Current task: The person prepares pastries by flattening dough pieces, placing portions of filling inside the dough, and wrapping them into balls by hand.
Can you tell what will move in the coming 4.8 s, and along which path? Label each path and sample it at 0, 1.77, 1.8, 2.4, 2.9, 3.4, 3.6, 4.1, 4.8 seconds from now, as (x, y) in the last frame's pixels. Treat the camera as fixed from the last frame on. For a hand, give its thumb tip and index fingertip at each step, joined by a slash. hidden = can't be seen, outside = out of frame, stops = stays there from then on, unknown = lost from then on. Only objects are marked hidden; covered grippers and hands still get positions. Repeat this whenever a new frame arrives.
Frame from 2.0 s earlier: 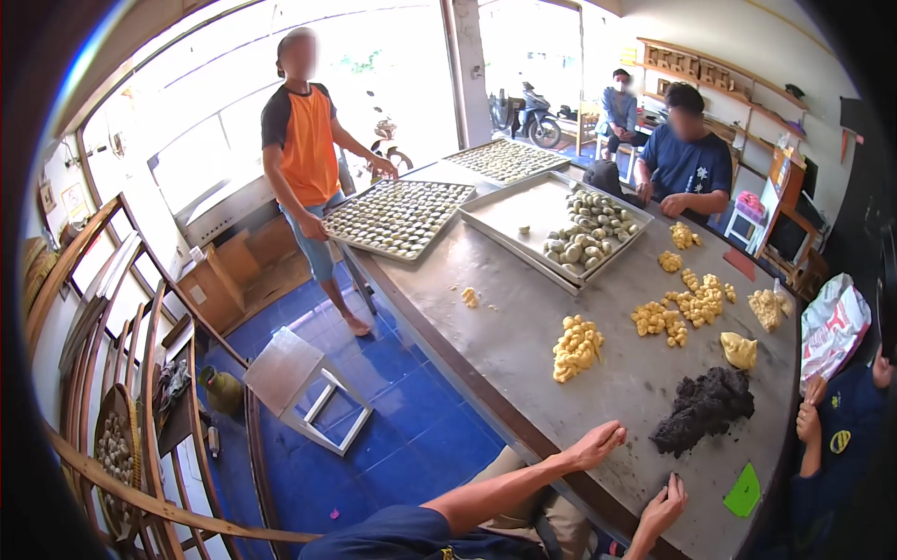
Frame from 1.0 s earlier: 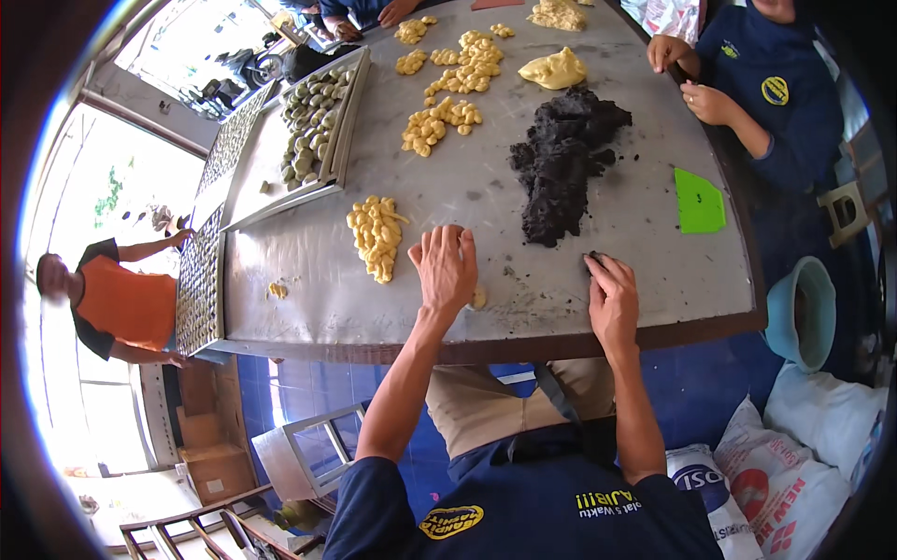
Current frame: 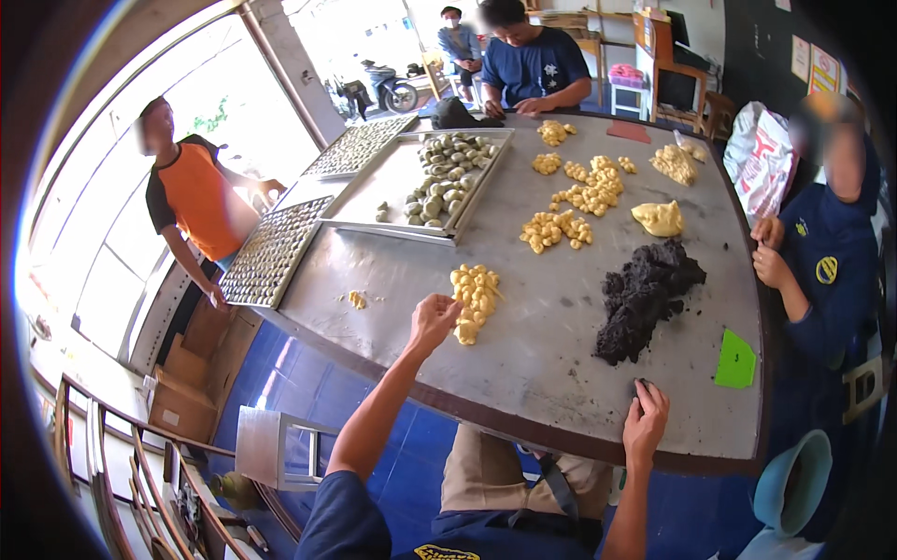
yellow dough piece: (457, 304) (527, 370) (527, 371) (524, 369) (531, 369) (571, 374) (559, 377) (567, 381) (540, 345)
dark filling portion: (641, 385) (642, 360) (638, 362) (642, 370) (641, 381) (574, 378) (564, 379) (571, 380) hidden
left hand: (461, 301)/(455, 302) (528, 366)/(521, 356) (525, 364)/(520, 357) (521, 359)/(520, 351) (532, 359)/(529, 353) (572, 374)/(578, 370) (562, 385)/(563, 373) (574, 393)/(570, 374) (539, 336)/(553, 340)
right hand: (637, 400)/(639, 381) (641, 376)/(646, 354) (639, 380)/(644, 357) (641, 373)/(642, 356) (644, 405)/(647, 378) (578, 389)/(579, 366) (565, 389)/(564, 371) (570, 385)/(576, 354) (637, 389)/(645, 372)

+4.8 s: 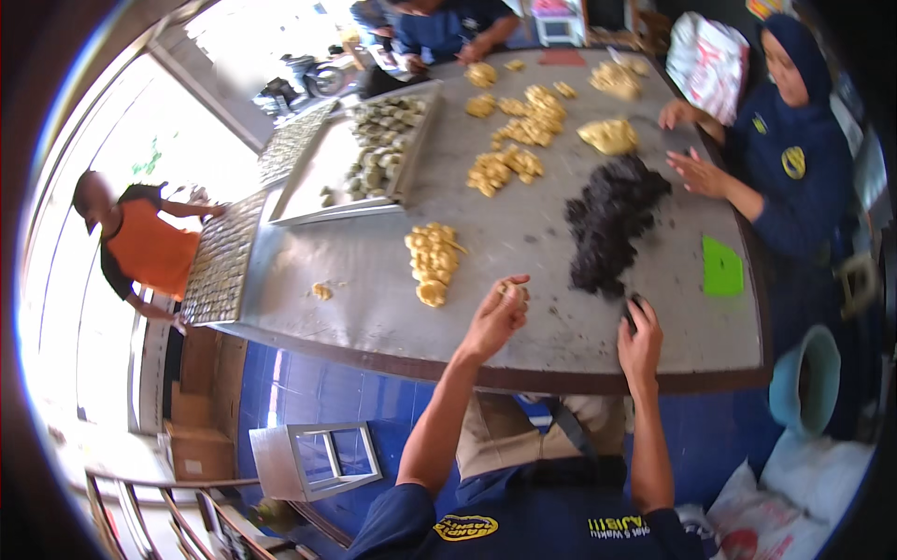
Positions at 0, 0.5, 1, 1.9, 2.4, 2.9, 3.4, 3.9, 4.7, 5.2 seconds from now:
yellow dough piece: (513, 291) (496, 309) (488, 305) hidden hidden hidden hidden hidden hidden hidden
yellow dough piece: hidden hidden hidden (439, 297) (437, 300) hidden hidden hidden (573, 304) (542, 318)
dark filling portion: (631, 307) (625, 308) (609, 316) (627, 282) (646, 301) (650, 336) (639, 293) (647, 316) (578, 310) (551, 318)
left hand: (509, 283)/(525, 282) (494, 298)/(494, 297) (483, 259)/(476, 255) (408, 278)/(411, 273) (428, 305)/(431, 292) (507, 314)/(497, 303) (520, 289)/(508, 268) (498, 312)/(491, 299) (561, 307)/(564, 300) (550, 327)/(542, 310)
right hand: (627, 315)/(631, 296) (620, 323)/(625, 303) (606, 313)/(626, 276) (622, 287)/(626, 266) (645, 310)/(648, 287) (649, 345)/(645, 325) (637, 322)/(635, 293) (636, 341)/(639, 312) (573, 325)/(571, 297) (551, 328)/(546, 311)

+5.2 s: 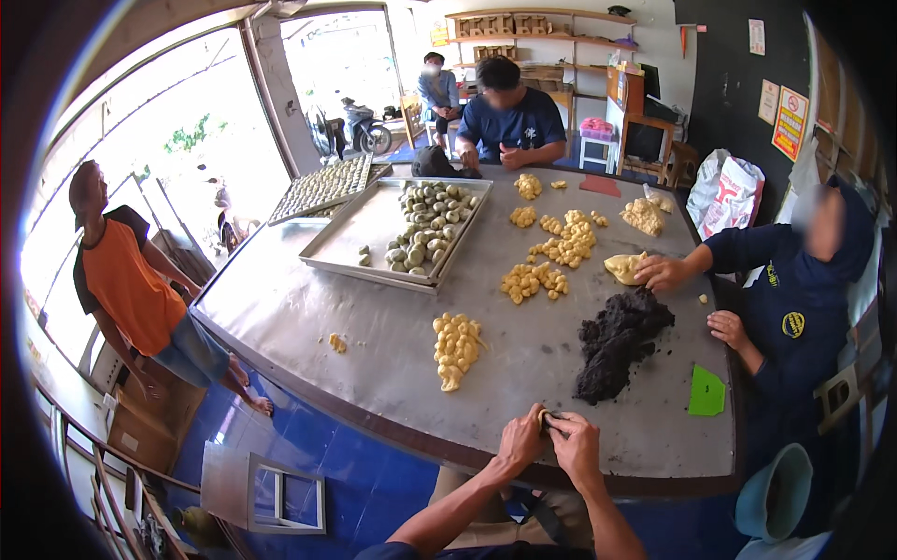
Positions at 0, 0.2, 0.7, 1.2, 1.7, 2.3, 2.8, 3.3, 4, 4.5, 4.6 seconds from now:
yellow dough piece: (544, 417) (545, 421) (548, 431) (507, 420) (502, 418) (497, 416) (446, 272) (468, 279) stops
left hand: (546, 427)/(542, 411) (548, 427)/(545, 411) (564, 436)/(555, 419) (517, 404)/(526, 415) (521, 406)/(519, 402) (512, 366)/(507, 364) (445, 360)/(429, 354) (455, 367)/(459, 356) (521, 397)/(513, 382) (525, 376)/(516, 365) (519, 388)/(510, 377)
right hand: (552, 426)/(550, 410) (552, 426)/(548, 414) (553, 423)/(551, 409) (586, 409)/(582, 391) (589, 395)/(596, 374) (602, 399)/(603, 383) (610, 401)/(611, 380) (618, 420)/(616, 398) (631, 407)/(630, 394) (633, 425)/(626, 408) (635, 427)/(628, 411)

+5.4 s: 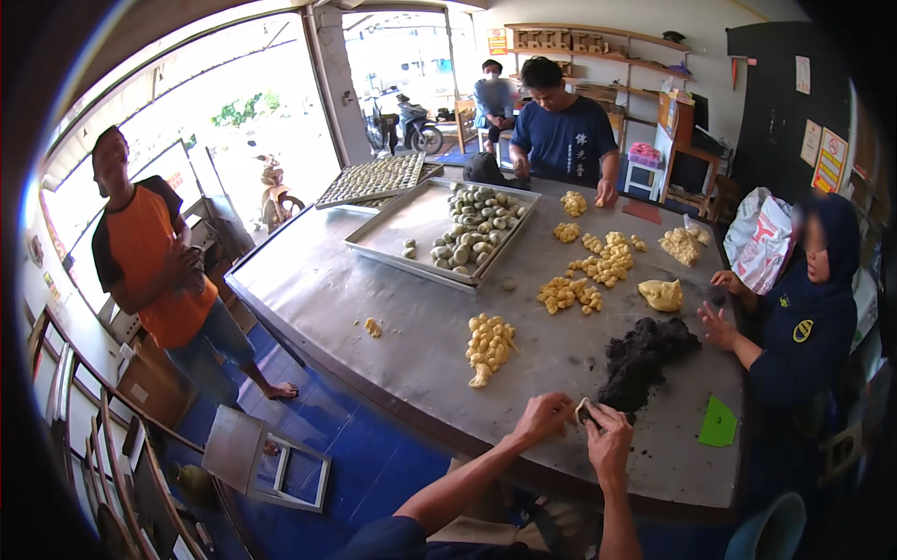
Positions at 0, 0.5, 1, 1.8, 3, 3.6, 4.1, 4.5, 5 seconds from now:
yellow dough piece: (583, 409) (562, 417) (559, 420) hidden hidden hidden hidden hidden hidden
yellow dough piece: hidden hidden hidden hidden hidden hidden (479, 362) (492, 375) (507, 392)
left hand: (570, 410)/(571, 406) (568, 424)/(565, 411) (575, 418)/(569, 410) (537, 404)/(545, 400) (523, 410)/(522, 397) (473, 363)/(467, 360) (482, 364)/(486, 356) (511, 406)/(515, 389) (548, 377)/(540, 362)
right hand: (585, 419)/(587, 400) (567, 420)/(563, 407) (623, 370)/(627, 351) (629, 357)/(625, 349) (630, 444)/(633, 413) (604, 416)/(637, 391) (639, 411)/(645, 395) (637, 428)/(640, 408) (638, 429)/(636, 416)

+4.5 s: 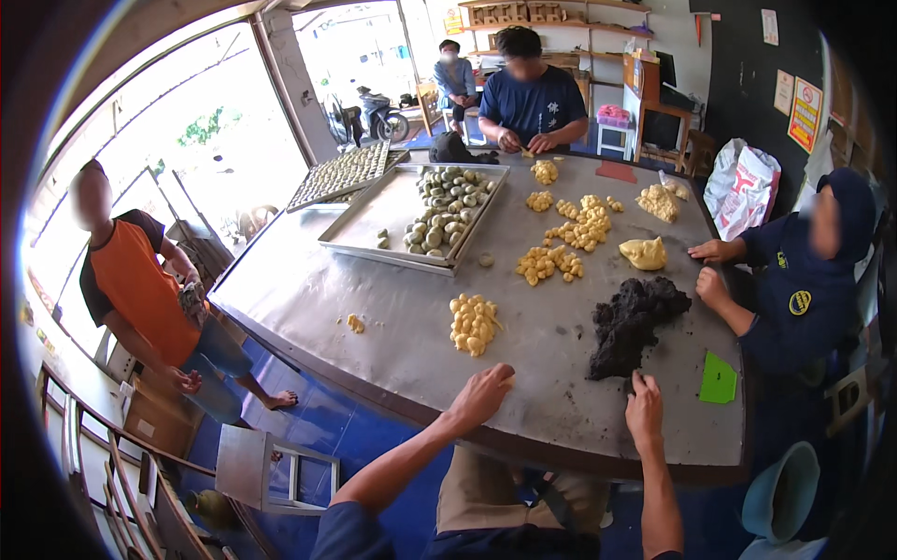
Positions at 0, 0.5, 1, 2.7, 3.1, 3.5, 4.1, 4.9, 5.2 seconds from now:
yellow dough piece: (480, 357) (498, 372) (516, 387) (560, 412) (557, 396) (550, 384) hidden hidden (534, 398)
dark filling portion: (634, 381) (632, 389) (639, 398) (572, 403) hidden hidden hidden hidden hidden
left hand: (503, 386)/(505, 368) (537, 351)/(528, 337) (518, 387)/(515, 378) (569, 411)/(563, 399) (560, 382)/(557, 398) (549, 377)/(554, 381) (564, 392)/(558, 385) (559, 352)/(543, 341) (478, 327)/(452, 320)
right hand: (635, 394)/(636, 373) (636, 395)/(632, 382) (637, 427)/(638, 398) (564, 406)/(572, 385) (637, 382)/(632, 370) (648, 330)/(644, 316) (630, 392)/(629, 376) (629, 408)/(637, 388) (630, 406)/(640, 388)

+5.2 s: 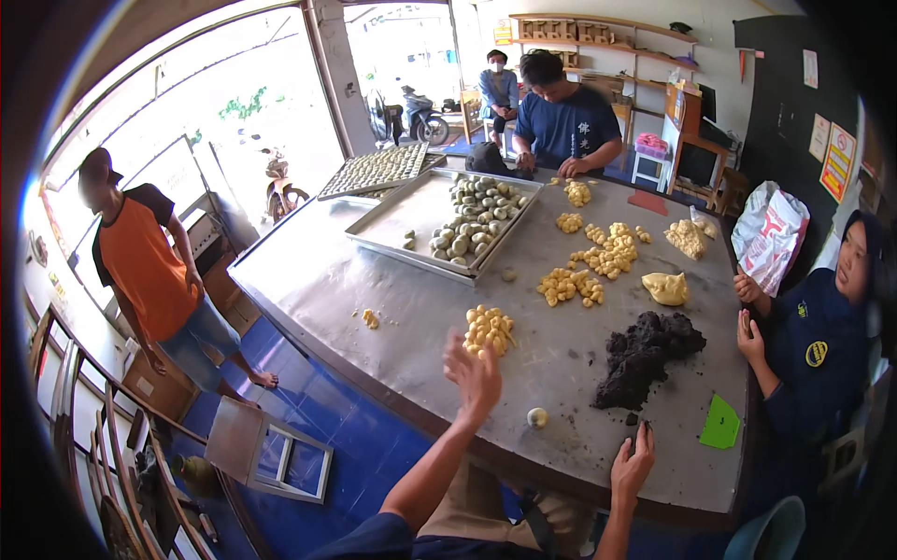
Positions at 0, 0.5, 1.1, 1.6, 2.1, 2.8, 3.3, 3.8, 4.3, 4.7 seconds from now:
yellow dough piece: (537, 417) (478, 286) (408, 194) stops
yellow dough piece: hidden hidden hidden hidden hidden (480, 325) (496, 367) (514, 413) stops
dark filling portion: (638, 431) (630, 425) (630, 427) (634, 430) (635, 420) (636, 405) (635, 425) (632, 423) (624, 427) (603, 426)
left hand: (492, 338)/(467, 328) (474, 318)/(462, 297) (425, 474)/(714, 553) (525, 450)/(707, 535) (615, 433)/(631, 433) (490, 330)/(480, 319) (528, 416)/(519, 403) (551, 379)/(545, 362) (517, 405)/(515, 390) (517, 395)/(517, 393)
right hand: (631, 438)/(643, 421) (623, 441)/(636, 423) (625, 435)/(637, 420) (632, 439)/(643, 424) (618, 434)/(646, 409) (634, 408)/(636, 398) (638, 432)/(642, 419) (633, 437)/(637, 414) (626, 431)/(623, 424) (600, 437)/(604, 417)

